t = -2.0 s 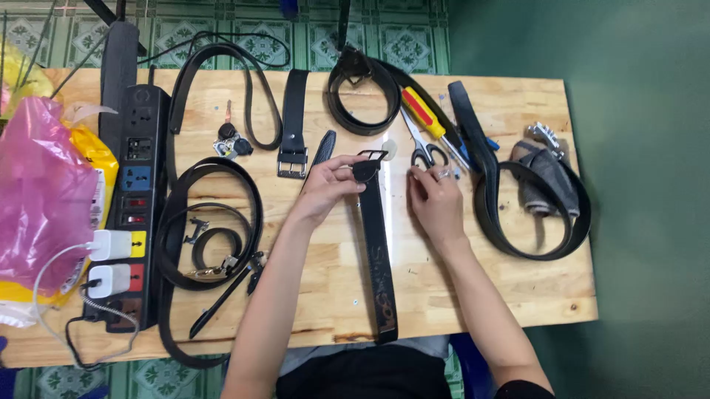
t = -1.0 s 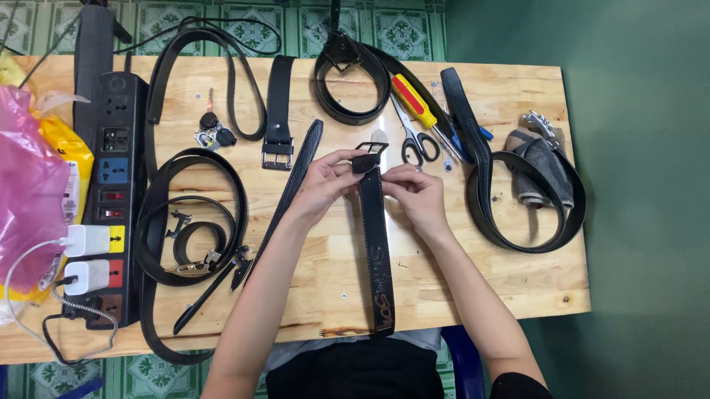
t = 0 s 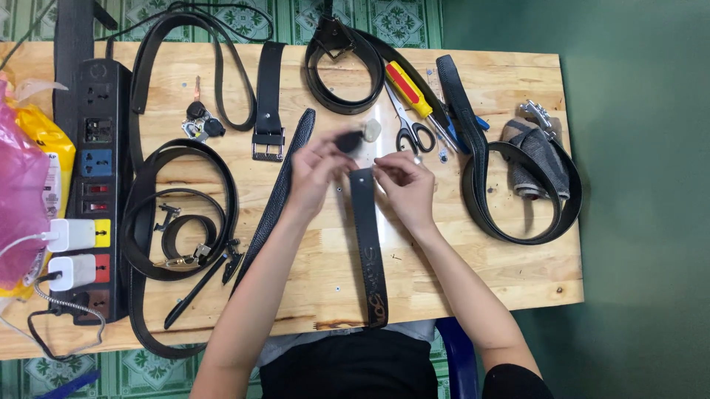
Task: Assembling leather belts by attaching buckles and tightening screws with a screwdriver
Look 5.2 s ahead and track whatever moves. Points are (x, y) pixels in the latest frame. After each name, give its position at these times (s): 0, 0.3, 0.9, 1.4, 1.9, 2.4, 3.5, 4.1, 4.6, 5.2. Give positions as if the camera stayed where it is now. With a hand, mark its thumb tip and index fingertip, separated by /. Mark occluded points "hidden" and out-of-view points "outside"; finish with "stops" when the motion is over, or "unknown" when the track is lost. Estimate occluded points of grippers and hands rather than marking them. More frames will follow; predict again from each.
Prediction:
metal buckle with black leather tab: (351, 140) (310, 120) (313, 120) (307, 120) (327, 131) (351, 142) (362, 153) stops
small silver screw post: (338, 188) (338, 188) hidden hidden (353, 173) (362, 166) hidden hidden hidden hidden
left hand: (348, 154)/(350, 128) (310, 132)/(306, 113) (293, 130)/(308, 111) (293, 137)/(304, 110) (318, 142)/(323, 123) (351, 155)/(348, 134) (371, 175)/(363, 146) stops
right hand: (372, 172)/(375, 161) (357, 182)/(362, 163) (323, 212)/(302, 196) (324, 208)/(324, 210) (357, 183)/(353, 174) (366, 170)/(367, 163) (368, 171)/(384, 147) (369, 172)/(391, 139) (377, 172)/(389, 142) (372, 176)/(390, 144)

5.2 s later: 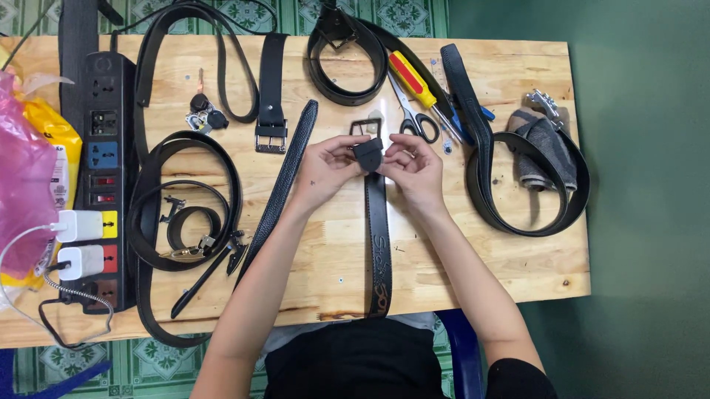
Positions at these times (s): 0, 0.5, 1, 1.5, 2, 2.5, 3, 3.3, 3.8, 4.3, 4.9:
metal buckle with black leather tab: (367, 144) (340, 127) (351, 145) (357, 151) (357, 151) (358, 147) (359, 153) (362, 154) (362, 148) stops
left hand: (372, 167)/(368, 134) (350, 145)/(345, 118) (349, 149)/(356, 128) (352, 155)/(364, 135) (352, 166)/(359, 138) (355, 166)/(360, 140) (354, 168)/(363, 142) (352, 169)/(362, 141) (358, 168)/(355, 132) stops
right hand: (374, 167)/(393, 134) (359, 195)/(379, 165) (357, 182)/(364, 151) (362, 176)/(387, 140) (363, 174)/(389, 137) (363, 175)/(388, 136) (361, 175)/(387, 135) (362, 177)/(389, 136) (364, 172)/(366, 164) (368, 175)/(369, 173) (370, 170)/(365, 169)

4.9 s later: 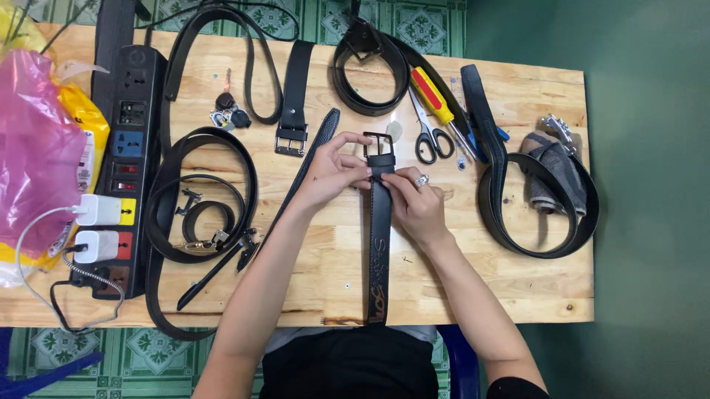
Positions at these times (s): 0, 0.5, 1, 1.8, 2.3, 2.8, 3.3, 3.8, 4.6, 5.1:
left hand: (371, 172)/(372, 140) (371, 174)/(372, 134) (376, 176)/(365, 142) (375, 156)/(357, 138) (379, 169)/(367, 147) (380, 174)/(378, 150) (381, 177)/(379, 150) (383, 178)/(381, 152) (382, 181)/(385, 166) (378, 181)/(378, 169)
right hand: (387, 179)/(382, 177) (385, 179)/(383, 174) (380, 190)/(389, 171) (424, 153)/(425, 149) (424, 148)/(428, 150) (404, 164)/(400, 162) (392, 168)/(391, 167) (390, 168)/(392, 165) stops

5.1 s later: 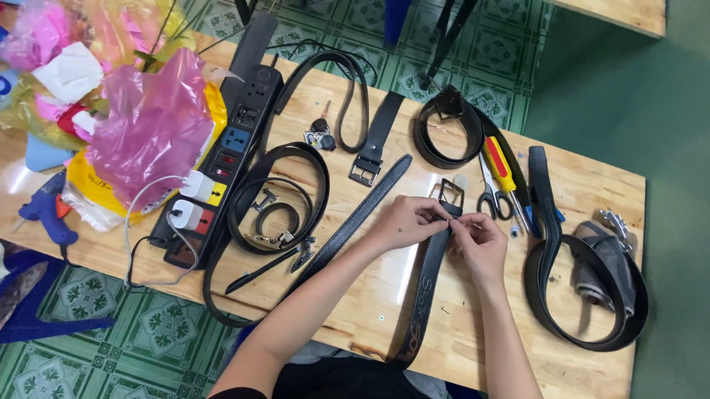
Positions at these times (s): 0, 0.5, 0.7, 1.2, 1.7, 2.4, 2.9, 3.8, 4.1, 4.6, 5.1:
right hand: (452, 223)/(459, 221) (452, 225)/(457, 222) (449, 229)/(454, 224) (453, 228)/(455, 224) (486, 219)/(490, 216) (470, 220)/(471, 219) (471, 219)/(472, 216) (471, 223)/(479, 188) (465, 222)/(473, 196) (465, 220)/(466, 209) (466, 216)/(468, 205)

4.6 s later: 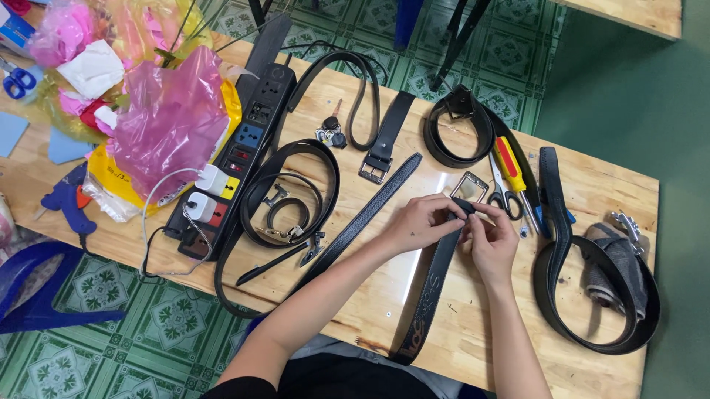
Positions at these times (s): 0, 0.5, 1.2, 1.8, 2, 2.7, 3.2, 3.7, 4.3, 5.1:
yellow and red screwdriver: (513, 171) (513, 171) (513, 171) (513, 171) (513, 171) (513, 171) (513, 171) (513, 171) (512, 175) (546, 216)
right hand: (475, 219)/(475, 207) (476, 215)/(478, 204) (473, 216)/(476, 205) (475, 218)/(477, 208) (474, 217)/(475, 208) (477, 216)/(478, 207) (480, 216)/(479, 207) (531, 216)/(528, 210) (532, 220)/(531, 211) (485, 218)/(490, 218)

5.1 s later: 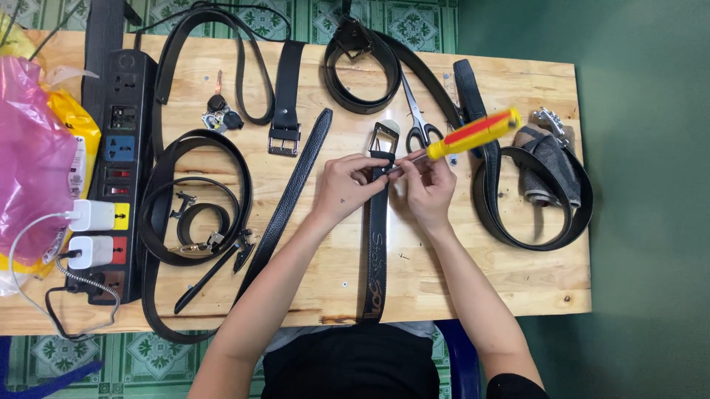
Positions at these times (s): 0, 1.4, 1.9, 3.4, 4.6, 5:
yellow and red screwdriver: (467, 136) (446, 142) (442, 153) (469, 137) (426, 120) (427, 123)
left hand: (386, 179)/(388, 160) (381, 182)/(384, 160) (380, 183)/(384, 159) (390, 180)/(381, 159) (363, 145)/(373, 147) (370, 153)/(382, 156)
right hand: (404, 160)/(409, 158) (394, 164)/(390, 153) (387, 165)/(390, 159) (420, 155)/(420, 152) (439, 156)/(444, 143) (406, 167)/(409, 146)

